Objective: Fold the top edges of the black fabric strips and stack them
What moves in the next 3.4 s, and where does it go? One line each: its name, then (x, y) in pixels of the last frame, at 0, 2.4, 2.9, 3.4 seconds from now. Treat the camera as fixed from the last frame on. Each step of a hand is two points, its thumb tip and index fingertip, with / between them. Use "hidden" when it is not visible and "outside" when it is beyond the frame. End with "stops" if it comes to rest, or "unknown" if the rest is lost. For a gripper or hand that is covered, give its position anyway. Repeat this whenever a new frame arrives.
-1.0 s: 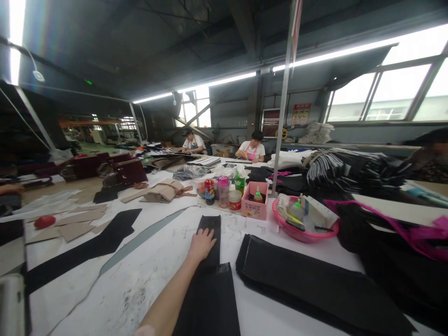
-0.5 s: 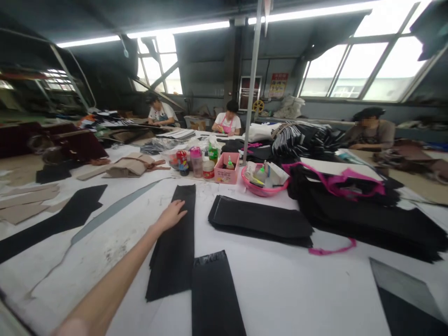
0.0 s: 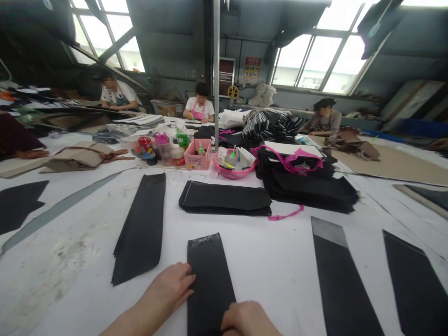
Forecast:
black fabric strip with glossy glued edge: (210, 287) (251, 311) stops
black fabric strip with grey edge: (342, 285) (342, 285) outside outside
right hand: (225, 335)/(221, 332) outside outside outside

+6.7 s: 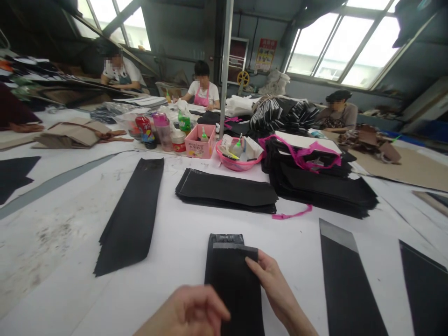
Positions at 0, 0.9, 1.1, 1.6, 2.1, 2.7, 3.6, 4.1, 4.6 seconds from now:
black fabric strip with grey edge: (234, 291) (228, 281) (228, 281) (228, 278) (228, 277) (229, 277) stops
left hand: (219, 296)/(220, 297) (212, 247)/(206, 263) stops
right hand: (248, 258)/(240, 248) (242, 248)/(248, 261) (242, 248)/(244, 257) (244, 246)/(246, 257) (243, 247)/(246, 251) stops

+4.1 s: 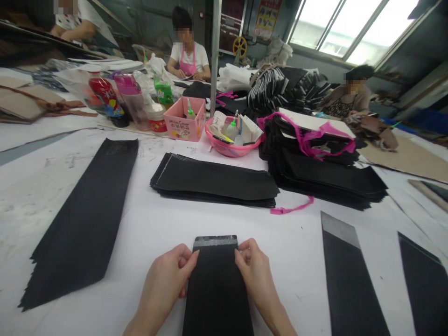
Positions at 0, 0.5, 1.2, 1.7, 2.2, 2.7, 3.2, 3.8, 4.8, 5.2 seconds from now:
black fabric strip with grey edge: (217, 292) (217, 293) (217, 296) (216, 295) (217, 294) (217, 296) (217, 303) (218, 306) (217, 310) (217, 310)
left hand: (198, 251)/(191, 269) (197, 251)/(190, 269) (197, 251)/(190, 269) (198, 252)/(190, 269) (198, 251)/(191, 268) (197, 250)/(191, 267) (197, 249)/(191, 267) (195, 250)/(190, 264) (201, 255)/(207, 252) (198, 246)/(209, 231)
right hand: (238, 251)/(241, 253) (237, 251)/(240, 252) (237, 250)/(240, 252) (238, 252)/(240, 252) (238, 252)/(240, 252) (239, 252)/(240, 251) (239, 251)/(243, 252) (239, 250)/(242, 256) (223, 242)/(221, 235) (223, 241)/(222, 238)

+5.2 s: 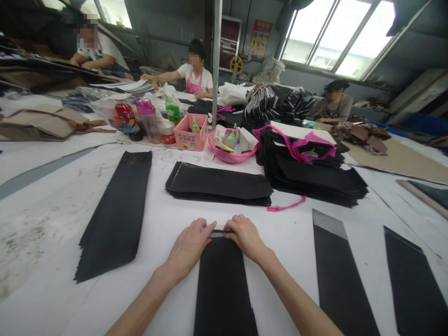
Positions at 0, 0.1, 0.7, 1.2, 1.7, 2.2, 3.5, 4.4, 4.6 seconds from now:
left hand: (206, 238)/(215, 225) (206, 238)/(216, 227) (206, 239)/(218, 230) (206, 240)/(219, 233) (207, 241)/(218, 232) (199, 241)/(212, 234) (184, 246)/(203, 237) stops
right hand: (227, 234)/(226, 232) (227, 235)/(226, 232) (227, 235)/(222, 235) (227, 238)/(221, 234) (229, 239)/(223, 235) (233, 240)/(226, 236) (243, 238)/(234, 235) (234, 236)/(233, 230) (230, 238)/(232, 233)

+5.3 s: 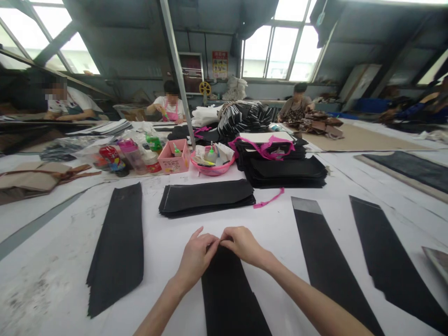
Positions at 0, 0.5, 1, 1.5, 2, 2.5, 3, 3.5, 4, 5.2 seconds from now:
black fabric strip with grey edge: (230, 295) (232, 296) (240, 299) (234, 304) (221, 284) (229, 307) (229, 306) (226, 294) (194, 277) (212, 193)
left hand: (219, 240)/(221, 246) (212, 246)/(216, 250) (208, 263)/(208, 249) (222, 271)/(220, 282) (203, 252)/(206, 245) (186, 246)/(189, 239) (175, 243)/(178, 238) (163, 247)/(167, 239) unknown
right hand: (223, 242)/(221, 243) (230, 243)/(226, 247) (235, 252)/(234, 259) (240, 268)/(238, 272) (239, 280)/(240, 274) (249, 287)/(250, 280) (254, 321)/(263, 313) (245, 289)/(244, 283) (243, 293)/(255, 296) (240, 179)/(244, 171)

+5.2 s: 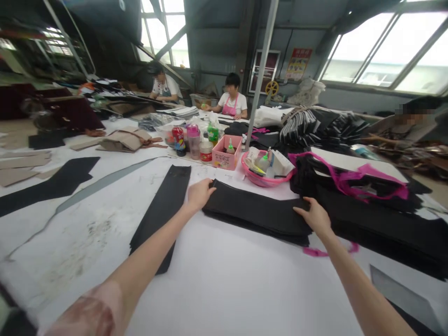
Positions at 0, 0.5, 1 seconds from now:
left hand: (215, 186)/(212, 184) (162, 256)/(169, 229) (135, 262)/(154, 254)
right hand: (296, 206)/(303, 198) (283, 277)/(280, 261) (215, 287)/(203, 279)

